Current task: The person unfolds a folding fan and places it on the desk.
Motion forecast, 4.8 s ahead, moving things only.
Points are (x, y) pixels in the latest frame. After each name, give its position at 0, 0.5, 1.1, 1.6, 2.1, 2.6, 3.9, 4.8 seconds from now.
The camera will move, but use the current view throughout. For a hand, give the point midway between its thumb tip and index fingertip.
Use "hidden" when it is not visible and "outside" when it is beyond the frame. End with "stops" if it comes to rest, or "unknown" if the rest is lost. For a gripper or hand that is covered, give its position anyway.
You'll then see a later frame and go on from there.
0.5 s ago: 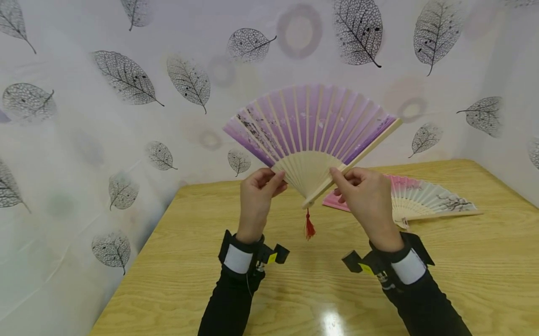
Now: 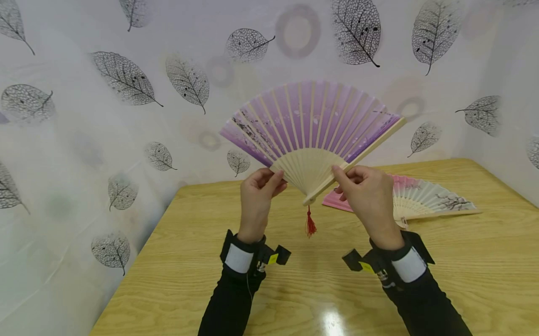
purple folding fan with red tassel: (310, 137) (309, 136) (308, 140) (306, 139) (302, 138) (300, 136) (295, 133) (295, 130)
left hand: (282, 171) (280, 170) (280, 170) (278, 170) (274, 169) (271, 167) (267, 165) (262, 164)

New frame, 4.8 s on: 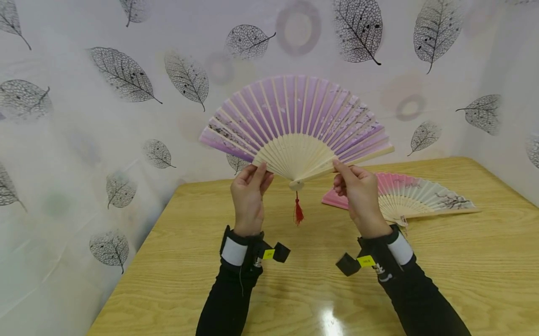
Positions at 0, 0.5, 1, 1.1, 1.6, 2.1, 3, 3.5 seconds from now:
purple folding fan with red tassel: (296, 128) (295, 126) (294, 124) (293, 123) (292, 123) (287, 128) (247, 195) (249, 212)
left hand: (263, 163) (262, 163) (259, 162) (259, 162) (257, 161) (252, 163) (222, 212) (220, 229)
right hand: (335, 167) (334, 167) (334, 167) (333, 167) (333, 168) (327, 171) (277, 215) (275, 225)

